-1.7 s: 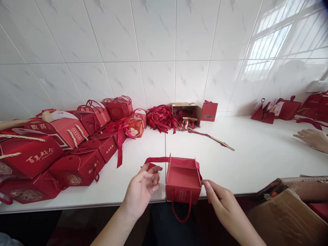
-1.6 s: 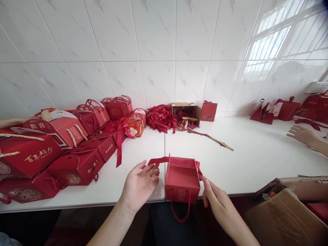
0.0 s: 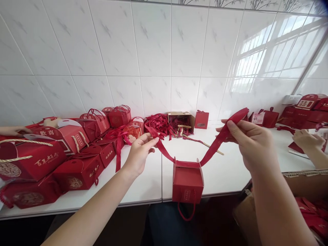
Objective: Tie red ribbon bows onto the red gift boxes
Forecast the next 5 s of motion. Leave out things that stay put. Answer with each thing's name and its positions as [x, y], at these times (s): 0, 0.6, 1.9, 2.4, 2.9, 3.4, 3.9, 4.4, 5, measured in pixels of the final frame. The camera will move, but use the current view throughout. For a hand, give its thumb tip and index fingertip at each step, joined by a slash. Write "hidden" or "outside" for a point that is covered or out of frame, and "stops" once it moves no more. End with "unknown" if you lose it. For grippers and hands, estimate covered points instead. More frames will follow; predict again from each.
red gift box with red cord handle: [188, 182] [182, 183] [169, 180] [169, 180] [165, 174] [166, 175] [171, 176] [172, 184] [173, 188]
red satin ribbon: [167, 154] [160, 145] [165, 132] [157, 142] [164, 163] [168, 163] [171, 165] [171, 173] [172, 167]
left hand: [158, 137]/[158, 135] [154, 119]/[154, 119] [163, 135]/[164, 135] [156, 132]/[157, 131] [123, 168]/[131, 164] [156, 161]/[152, 156] [161, 163]/[153, 171] [158, 181]/[156, 183] [167, 169]/[177, 166]
right hand: [228, 123]/[221, 123] [209, 118]/[207, 117] [170, 129]/[167, 136] [170, 141]/[158, 140] [211, 161]/[210, 168] [185, 153]/[181, 153] [179, 158]/[187, 160] [184, 163]/[185, 169] [173, 170]/[175, 173]

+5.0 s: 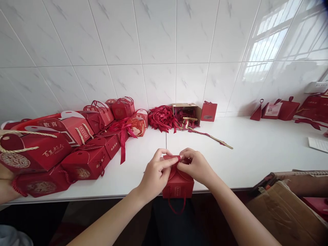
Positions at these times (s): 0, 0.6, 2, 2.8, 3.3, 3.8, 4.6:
red gift box with red cord handle: [178, 182] [175, 178] [218, 123] [232, 119] stops
red satin ribbon: [177, 160] [175, 164] [218, 115] [235, 113] stops
red satin ribbon: hidden hidden hidden [126, 131] [121, 131] [131, 130] [166, 148]
left hand: [172, 163]/[182, 161] [163, 160]/[165, 162] [157, 159]/[152, 146] [145, 139]/[140, 132] [137, 139]/[135, 135] [148, 142]/[145, 139] [180, 171]/[184, 172]
right hand: [179, 165]/[181, 167] [191, 167]/[194, 169] [212, 129]/[244, 121] [200, 169]/[201, 160] [200, 170]/[202, 161] [199, 169]/[202, 161] [192, 171]/[182, 154]

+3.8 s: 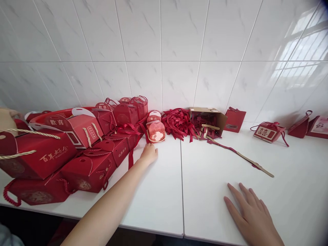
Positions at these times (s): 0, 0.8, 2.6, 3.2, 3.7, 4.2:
patterned red gift box with gold cord handle: [156, 132] [156, 132] [173, 137] [189, 146] [192, 147] [191, 147]
red satin ribbon: [143, 133] [184, 163] [185, 160] [196, 175] [199, 174] [200, 170]
left hand: [160, 149]/[157, 145] [204, 202]/[209, 204] [171, 137]/[167, 129] [186, 149]/[182, 138] [188, 140]/[192, 138] [190, 141]/[194, 141]
right hand: [228, 200]/[229, 186] [221, 206]/[208, 178] [203, 140]/[199, 144] [205, 140]/[203, 146] [208, 142]/[217, 152] [208, 145]/[212, 155]

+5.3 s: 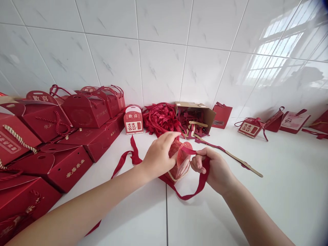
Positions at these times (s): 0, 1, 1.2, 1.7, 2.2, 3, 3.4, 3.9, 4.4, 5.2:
patterned red gift box with gold cord handle: [178, 161] [174, 161] [172, 160] [175, 158] [179, 158] [189, 169] [196, 187] [196, 187] [197, 190] [203, 236]
red satin ribbon: [192, 195] [191, 193] [186, 176] hidden hidden [196, 153] [200, 169] [201, 169] [184, 162] [203, 202]
left hand: [180, 150]/[183, 136] [174, 133]/[175, 132] [175, 129]/[176, 125] [169, 146]/[170, 145] [163, 142]/[166, 140] [174, 154]/[178, 146] [182, 173]/[175, 176] [174, 163]/[165, 174] [163, 150]/[162, 152] [193, 200]/[173, 207]
right hand: [198, 152]/[201, 168] [200, 141]/[192, 150] [181, 132]/[178, 127] unknown

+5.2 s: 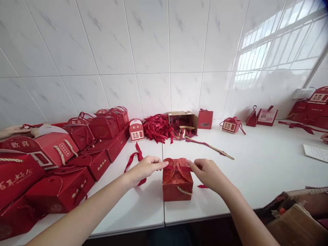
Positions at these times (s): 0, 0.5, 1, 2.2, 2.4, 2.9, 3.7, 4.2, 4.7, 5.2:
patterned red gift box with gold cord handle: [177, 180] [178, 182] [176, 183] [178, 186] stops
red satin ribbon: [177, 165] [177, 169] [176, 171] [178, 169] [177, 170] [177, 168] [177, 166] [165, 146] [176, 118] [173, 136]
right hand: [187, 160]/[201, 173] [186, 164]/[199, 170] [187, 165]/[199, 174] [200, 162]/[202, 173] [205, 169]/[203, 184] [207, 171]/[205, 171] [214, 145]/[211, 148] [193, 117]/[186, 118] [183, 119]/[180, 118] [182, 127]/[176, 132]

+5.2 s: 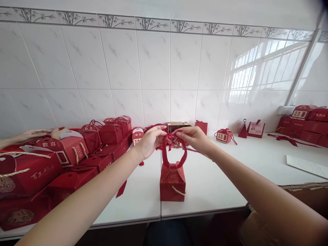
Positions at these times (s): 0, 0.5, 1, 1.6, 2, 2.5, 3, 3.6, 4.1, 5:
patterned red gift box with gold cord handle: [173, 183] [173, 183] [173, 183] [177, 182] [177, 183] [182, 184] [187, 197] [188, 195] [190, 196] [191, 198]
red satin ribbon: [170, 140] [172, 140] [173, 169] [176, 172] [177, 173] [172, 173] [182, 171] [185, 171] [183, 173] [184, 177]
left hand: [167, 133]/[169, 127] [164, 138]/[164, 123] [138, 170]/[144, 168] [172, 172]/[165, 168] [174, 174]/[166, 174] [166, 183]/[163, 186] [175, 174]/[184, 173] [180, 175]/[188, 175] [185, 178]/[186, 179] [183, 181]/[184, 180]
right hand: [177, 134]/[172, 137] [184, 136]/[178, 136] [213, 172]/[212, 172] [181, 173]/[187, 168] [183, 179]/[189, 176] [190, 169]/[191, 175] [180, 174]/[183, 178] [185, 176]/[188, 177] [185, 178]/[190, 180] [190, 182]/[191, 181]

